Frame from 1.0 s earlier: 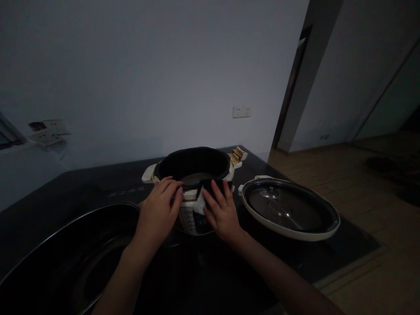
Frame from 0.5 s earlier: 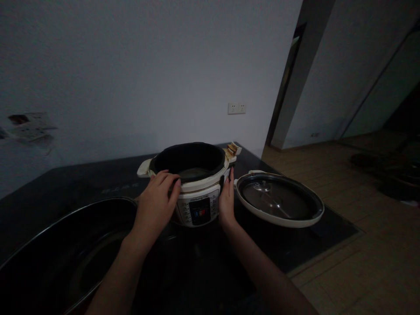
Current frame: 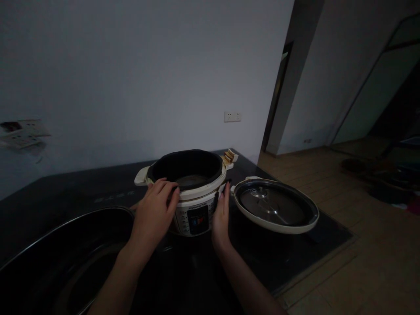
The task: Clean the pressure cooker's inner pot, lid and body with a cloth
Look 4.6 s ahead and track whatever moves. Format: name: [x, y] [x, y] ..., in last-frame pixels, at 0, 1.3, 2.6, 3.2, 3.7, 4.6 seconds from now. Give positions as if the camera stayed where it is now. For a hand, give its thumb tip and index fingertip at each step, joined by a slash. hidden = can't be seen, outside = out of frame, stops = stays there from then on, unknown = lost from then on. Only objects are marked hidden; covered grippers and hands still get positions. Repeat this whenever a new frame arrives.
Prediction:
black and white cloth: [222, 191] [226, 194] [178, 204] [173, 210] [179, 214] [168, 206]
left hand: [178, 190]/[179, 188] [178, 190]/[179, 189] [177, 224]/[176, 204] [174, 218]/[164, 204] [191, 214]/[169, 201] [171, 207]/[156, 199]
right hand: [222, 193]/[228, 182] [229, 191]/[224, 186] [184, 221]/[171, 208] [190, 214]/[177, 206] [180, 176]/[180, 177] [176, 185]/[185, 190]

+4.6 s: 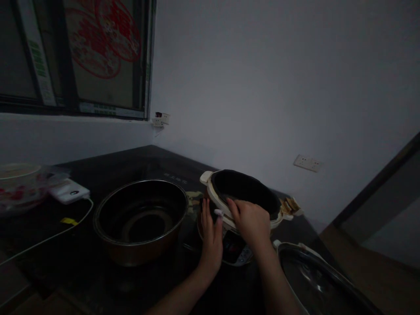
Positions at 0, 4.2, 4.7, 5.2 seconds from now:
gold and white pressure cooker body: [241, 213] [241, 223] [241, 222] [245, 223]
black and white cloth: [213, 213] [214, 264] [200, 223] [221, 249]
left hand: [217, 215]/[207, 200] [208, 258]/[200, 243] [198, 220]/[201, 213] [217, 244]/[209, 225]
right hand: [230, 200]/[233, 209] [247, 227]/[248, 228] [255, 231]/[253, 230] [258, 231]/[257, 231]

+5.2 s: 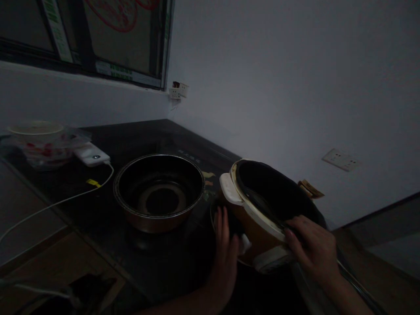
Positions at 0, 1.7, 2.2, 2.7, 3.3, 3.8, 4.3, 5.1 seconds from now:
gold and white pressure cooker body: [269, 217] [270, 217] [267, 214] [262, 211] [260, 213] [258, 214] [262, 213] [263, 213]
black and white cloth: [236, 236] hidden [219, 217] [220, 226] [213, 222] [216, 222] [218, 222] [220, 183]
right hand: [286, 229]/[283, 229] [285, 227]/[282, 229] [272, 225]/[269, 212] [251, 210]/[259, 207] [289, 237]/[278, 231] [288, 241]/[279, 233] stops

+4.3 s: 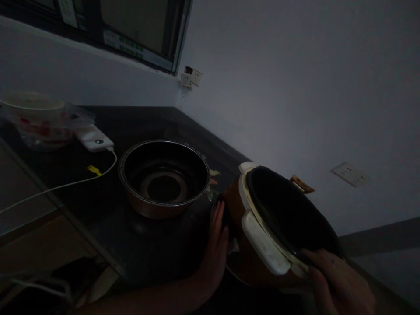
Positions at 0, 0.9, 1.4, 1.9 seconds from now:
black and white cloth: [228, 232] [238, 192] [237, 191] [220, 211]
left hand: [225, 222]/[222, 203] [238, 215]/[245, 191] [234, 206]/[238, 185] [224, 202]/[225, 190]
right hand: [309, 267]/[299, 257] [309, 266]/[298, 255] [302, 263]/[292, 247] [270, 239]/[270, 225]

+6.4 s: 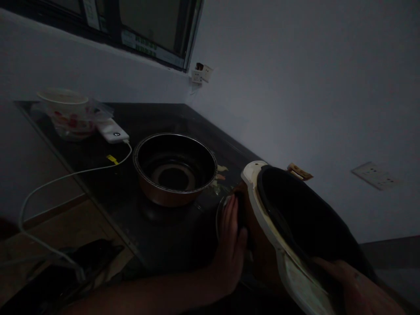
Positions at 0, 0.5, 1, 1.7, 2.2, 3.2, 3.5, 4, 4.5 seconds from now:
gold and white pressure cooker body: hidden hidden hidden [278, 213] [278, 206] [323, 232] [294, 213] [286, 211] [291, 218]
black and white cloth: [238, 214] [224, 201] [235, 232] [230, 209] [257, 224] [337, 270] [326, 262] [356, 295] [340, 271]
left hand: [242, 228]/[236, 201] [225, 199]/[229, 192] [254, 283]/[246, 240] [238, 226]/[231, 198] unknown

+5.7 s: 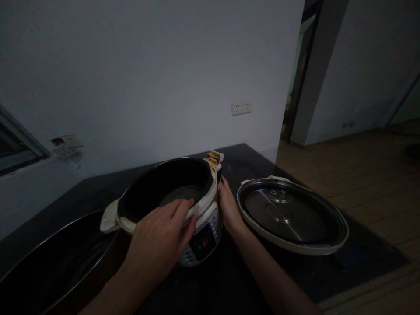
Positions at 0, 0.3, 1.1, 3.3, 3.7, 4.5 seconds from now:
gold and white pressure cooker body: [169, 210] [167, 207] [170, 201] [169, 203] [167, 205] [171, 203]
black and white cloth: [220, 182] [215, 203] [203, 227] hidden hidden [218, 192]
left hand: [193, 213]/[193, 205] [204, 199]/[199, 199] [189, 201]/[183, 199] [180, 206]/[177, 201] [188, 202]/[184, 199] [201, 194]/[191, 190]
right hand: [220, 180]/[217, 171] [214, 215]/[217, 194] [200, 230]/[208, 208] unknown

